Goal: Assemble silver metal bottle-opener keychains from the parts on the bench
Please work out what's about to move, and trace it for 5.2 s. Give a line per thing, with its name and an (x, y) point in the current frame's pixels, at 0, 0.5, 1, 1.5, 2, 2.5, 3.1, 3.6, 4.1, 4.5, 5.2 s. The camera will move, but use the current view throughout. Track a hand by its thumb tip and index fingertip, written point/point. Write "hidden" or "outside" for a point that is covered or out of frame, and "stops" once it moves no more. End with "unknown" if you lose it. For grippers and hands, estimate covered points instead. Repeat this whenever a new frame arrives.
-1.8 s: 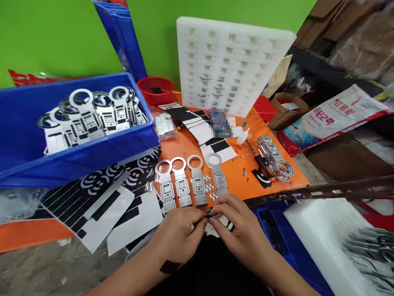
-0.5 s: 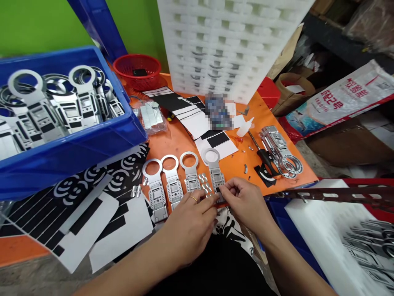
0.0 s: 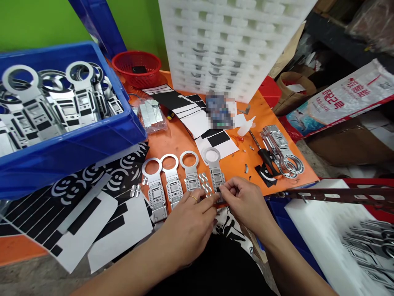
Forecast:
narrow black adhesive strip: hidden hidden hidden (209, 215) (189, 225) (191, 203) (191, 202) (192, 202) (192, 202) (193, 201) (193, 206)
left hand: (213, 217)/(220, 212) (210, 218)/(216, 216) (212, 219)/(216, 216) (206, 221)/(216, 220) (181, 231)/(197, 207) (173, 228)/(191, 208) (173, 227)/(190, 207) (174, 225)/(191, 207) (174, 225)/(190, 207) (174, 222)/(191, 201) (179, 221)/(193, 201)
right hand: (222, 185)/(226, 194) (223, 185)/(229, 193) (224, 178)/(241, 187) (224, 187)/(230, 192) (198, 222)/(197, 229) (196, 196)/(199, 206) (195, 195)/(199, 204) (195, 194)/(199, 204) (196, 194)/(200, 204) (197, 195)/(201, 204) (216, 206)/(196, 199)

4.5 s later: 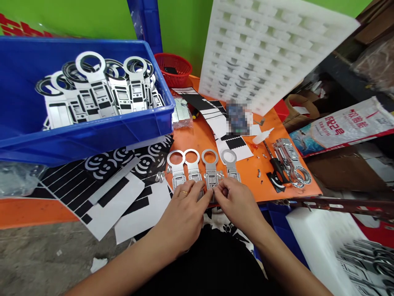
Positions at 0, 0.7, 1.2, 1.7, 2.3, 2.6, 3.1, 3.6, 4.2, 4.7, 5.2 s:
white backing sheet with black stickers: (142, 212) (142, 212) (142, 212) (139, 218) (139, 218) (139, 219) (135, 217) stops
narrow black adhesive strip: hidden hidden (136, 209) (132, 212) (133, 211) (133, 208) (143, 223) (181, 224) (195, 196) stops
left hand: (195, 208)/(212, 191) (200, 207)/(214, 192) (122, 217)/(130, 206) (126, 217)/(130, 204) (126, 215)/(130, 203) (129, 214)/(130, 198) (148, 227)/(155, 224) (174, 223)/(179, 232) (189, 218)/(194, 217) stops
right hand: (217, 187)/(221, 195) (234, 199)/(215, 191) (159, 204)/(152, 207) (144, 206)/(141, 206) (141, 205)/(140, 204) (141, 204)/(141, 199) (148, 223)/(150, 226) (189, 222)/(185, 228) (202, 186)/(206, 194) stops

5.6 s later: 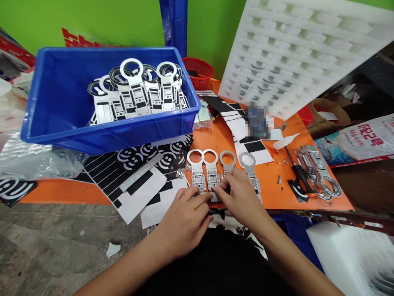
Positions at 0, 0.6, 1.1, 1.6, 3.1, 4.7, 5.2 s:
narrow black adhesive strip: hidden (203, 211) (199, 196) (197, 196) (197, 195) hidden hidden
left hand: (210, 214)/(211, 213) (204, 216)/(208, 214) (185, 203)/(191, 188) (189, 206)/(196, 198) (189, 207)/(198, 191) unknown
right hand: (216, 185)/(224, 192) (210, 209)/(207, 215) (204, 188)/(207, 195) (202, 185)/(205, 194) (202, 188)/(205, 193) (215, 202)/(192, 193) (186, 224)/(182, 228)

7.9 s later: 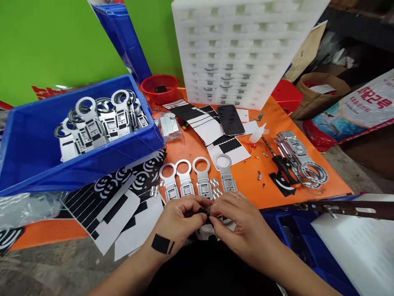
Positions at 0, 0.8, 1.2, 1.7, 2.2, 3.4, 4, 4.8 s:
row of black adhesive pads: (204, 211) hidden hidden hidden hidden (184, 185) hidden hidden
small black adhesive pad: hidden hidden hidden hidden hidden (208, 187) (200, 184) (204, 184)
left hand: (207, 216)/(204, 221) (222, 202)/(224, 202) (219, 200)/(222, 200) (218, 202)/(221, 200) (215, 200)/(221, 199) (188, 189)/(191, 197) (195, 202)/(198, 204) (195, 207)/(201, 198)
right hand: (214, 214)/(215, 223) (230, 172)/(231, 179) (230, 172)/(232, 179) (230, 172)/(233, 179) (229, 173)/(235, 180) (212, 190)/(214, 197) (206, 179)/(207, 186) (208, 176)/(215, 179)

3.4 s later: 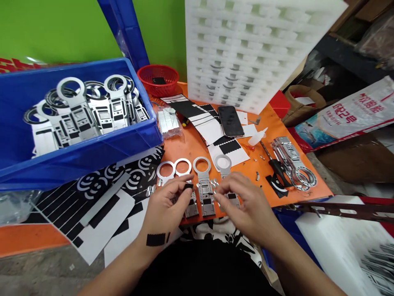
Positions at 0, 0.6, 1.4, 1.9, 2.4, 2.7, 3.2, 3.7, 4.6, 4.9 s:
row of black adhesive pads: (188, 187) hidden hidden (189, 198) (177, 207) (168, 203) (155, 188) hidden hidden hidden
small black adhesive pad: (214, 189) (202, 185) (205, 185) hidden hidden hidden hidden hidden hidden hidden
left hand: (192, 191)/(195, 200) (197, 204)/(199, 206) (196, 209)/(202, 199) (188, 200)/(198, 198) (176, 202)/(182, 208) (169, 202)/(180, 203) (162, 194)/(168, 186) (175, 207)/(180, 209) (176, 207)/(181, 203) (176, 207)/(181, 202)
right hand: (218, 192)/(220, 199) (208, 180)/(209, 187) (210, 176)/(217, 180) (203, 190)/(201, 192) (184, 209)/(182, 212) (177, 201)/(173, 198) (183, 191)/(182, 195) (186, 181)/(186, 188) (189, 181)/(189, 187) (189, 178)/(192, 178)

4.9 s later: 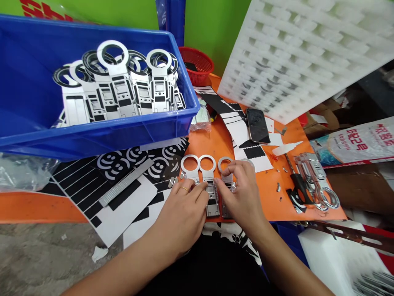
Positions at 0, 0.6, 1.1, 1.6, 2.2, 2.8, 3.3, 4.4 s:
row of black adhesive pads: hidden (197, 203) (188, 213) (191, 187) (191, 187) (191, 187) (192, 187) hidden
left hand: (202, 202)/(206, 199) (193, 204)/(207, 204) (183, 213)/(197, 220) (185, 208)/(192, 205) (185, 207)/(190, 205) (185, 207)/(191, 204) (183, 208)/(192, 204) (131, 246)/(147, 206)
right hand: (219, 176)/(223, 176) (205, 204)/(202, 204) (194, 223)/(192, 226) (197, 179)/(198, 186) (198, 178)/(197, 186) (199, 179)/(198, 184) (201, 178)/(202, 181) (141, 227)/(140, 228)

